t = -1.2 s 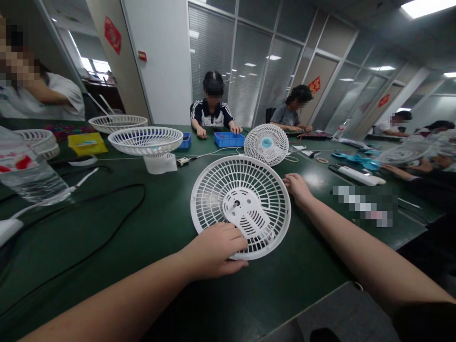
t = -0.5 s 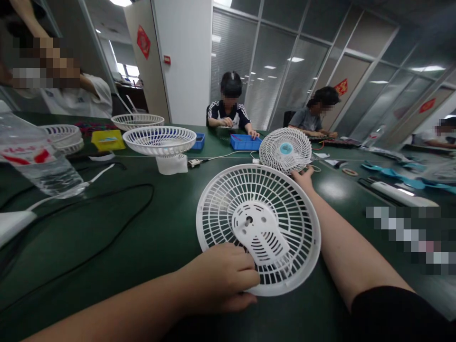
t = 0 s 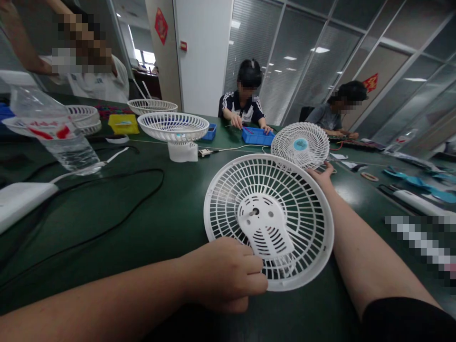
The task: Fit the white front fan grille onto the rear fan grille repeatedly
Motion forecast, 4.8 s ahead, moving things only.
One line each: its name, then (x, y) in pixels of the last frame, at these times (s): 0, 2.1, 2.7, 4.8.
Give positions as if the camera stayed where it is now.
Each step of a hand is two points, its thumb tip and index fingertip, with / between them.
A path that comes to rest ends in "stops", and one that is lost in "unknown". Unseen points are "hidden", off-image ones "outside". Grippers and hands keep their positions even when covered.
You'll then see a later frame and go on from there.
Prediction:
white spiral front grille with blue center: hidden (282, 160) (249, 212) (246, 221)
white rear fan grille with motor base: (268, 219) (255, 224) (251, 227) (246, 232)
left hand: (247, 293)/(244, 289) (197, 184)/(219, 186) (188, 178)/(215, 177) (191, 181)/(208, 173)

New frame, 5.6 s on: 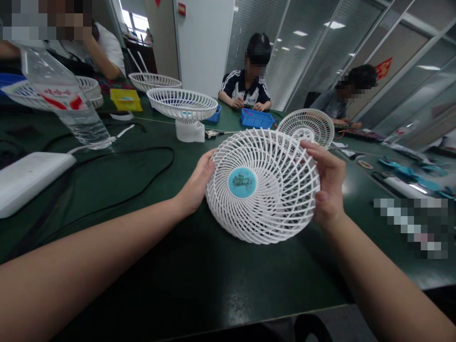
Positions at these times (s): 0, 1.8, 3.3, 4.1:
white spiral front grille with blue center: (262, 185) (372, 155) (377, 151) (383, 150)
white rear fan grille with motor base: (259, 195) (401, 167) (404, 155) (437, 148)
cream rear fan grille with motor base: (306, 130) (306, 130) (287, 154) (256, 173)
left hand: (212, 160)/(220, 149) (232, 213)/(243, 200) (253, 195)/(257, 191) (222, 212)/(222, 216)
right hand: (312, 195)/(317, 153) (339, 179)/(361, 187) (343, 173)/(364, 181) (353, 169)/(399, 161)

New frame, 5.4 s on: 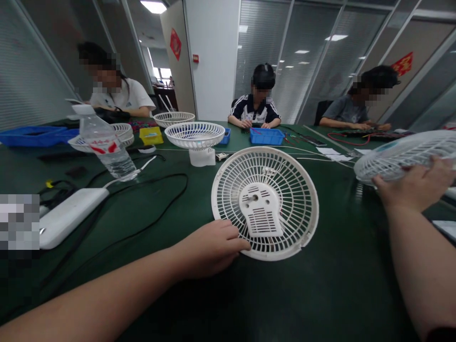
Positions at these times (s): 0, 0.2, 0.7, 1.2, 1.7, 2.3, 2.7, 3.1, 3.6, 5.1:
white spiral front grille with blue center: (410, 155) (389, 151) (291, 156) (262, 200) (260, 202) (265, 204) (264, 203) (262, 203) (266, 204) (327, 146)
white rear fan grille with motor base: (406, 173) (406, 173) (406, 173) (406, 173) (406, 173) (406, 173) (406, 173) (406, 173) (434, 174) outside
cream rear fan grille with motor base: (265, 202) (266, 201) (264, 208) (260, 208) (258, 208) (261, 209) (261, 208) (261, 207) (263, 207) (325, 150)
left hand: (235, 252)/(248, 251) (236, 250)/(248, 250) (208, 195)/(206, 177) (216, 194)/(215, 178) (215, 195)/(216, 178) (230, 231)/(218, 183) (229, 259)/(241, 220) (225, 247)/(240, 231) (234, 244)/(248, 232) (315, 198)/(318, 187)
right hand: (380, 172)/(410, 161) (364, 169)/(399, 156) (350, 176)/(362, 155) (311, 238)/(319, 213) (298, 233)/(299, 168) (305, 233)/(303, 176) (329, 198)/(326, 163) (355, 178)/(364, 157) (384, 185)/(404, 181) (389, 180)/(433, 172)

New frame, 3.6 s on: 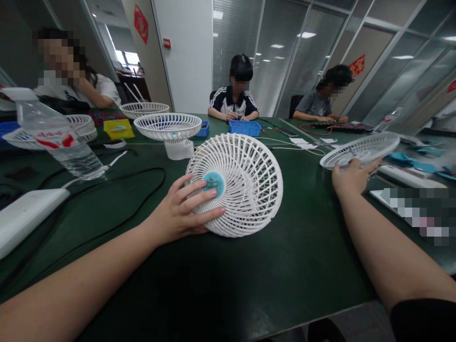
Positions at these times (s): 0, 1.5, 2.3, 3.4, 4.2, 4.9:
white spiral front grille with blue center: (234, 184) (293, 135) stops
white rear fan grille with motor base: (360, 152) (374, 144) (360, 154) (290, 194) (264, 185) (267, 185)
cream rear fan grille with motor base: (235, 190) (293, 136) stops
left hand: (212, 227)/(223, 213) (284, 182)/(287, 172) (249, 242)/(253, 215) (249, 234)/(254, 210) (250, 243)/(243, 230) (243, 234)/(240, 226)
right hand: (336, 167)/(350, 162) (340, 162)/(368, 154) (341, 174)/(355, 169) (303, 228)/(311, 218) (299, 161)/(314, 151) (299, 162)/(311, 150)

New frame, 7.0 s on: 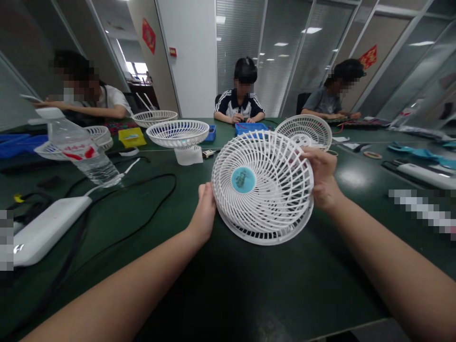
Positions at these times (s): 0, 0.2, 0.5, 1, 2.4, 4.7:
white spiral front grille with blue center: (263, 181) (262, 190) stops
right hand: (314, 190)/(306, 160) (306, 195)/(302, 174) (305, 189)/(302, 180) (307, 191)/(301, 181) (307, 186)/(305, 187) (274, 175)/(269, 178)

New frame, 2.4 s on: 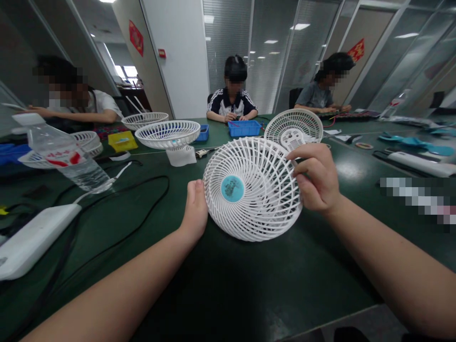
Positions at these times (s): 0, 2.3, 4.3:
white spiral front grille with blue center: (252, 188) (253, 189) (344, 137)
white rear fan grille with motor base: (252, 195) (253, 196) (345, 147)
left hand: (199, 179)/(204, 189) (206, 176)/(215, 173) (239, 226)/(244, 213)
right hand: (295, 179)/(293, 180) (264, 170)/(261, 174) (340, 165)/(354, 165)

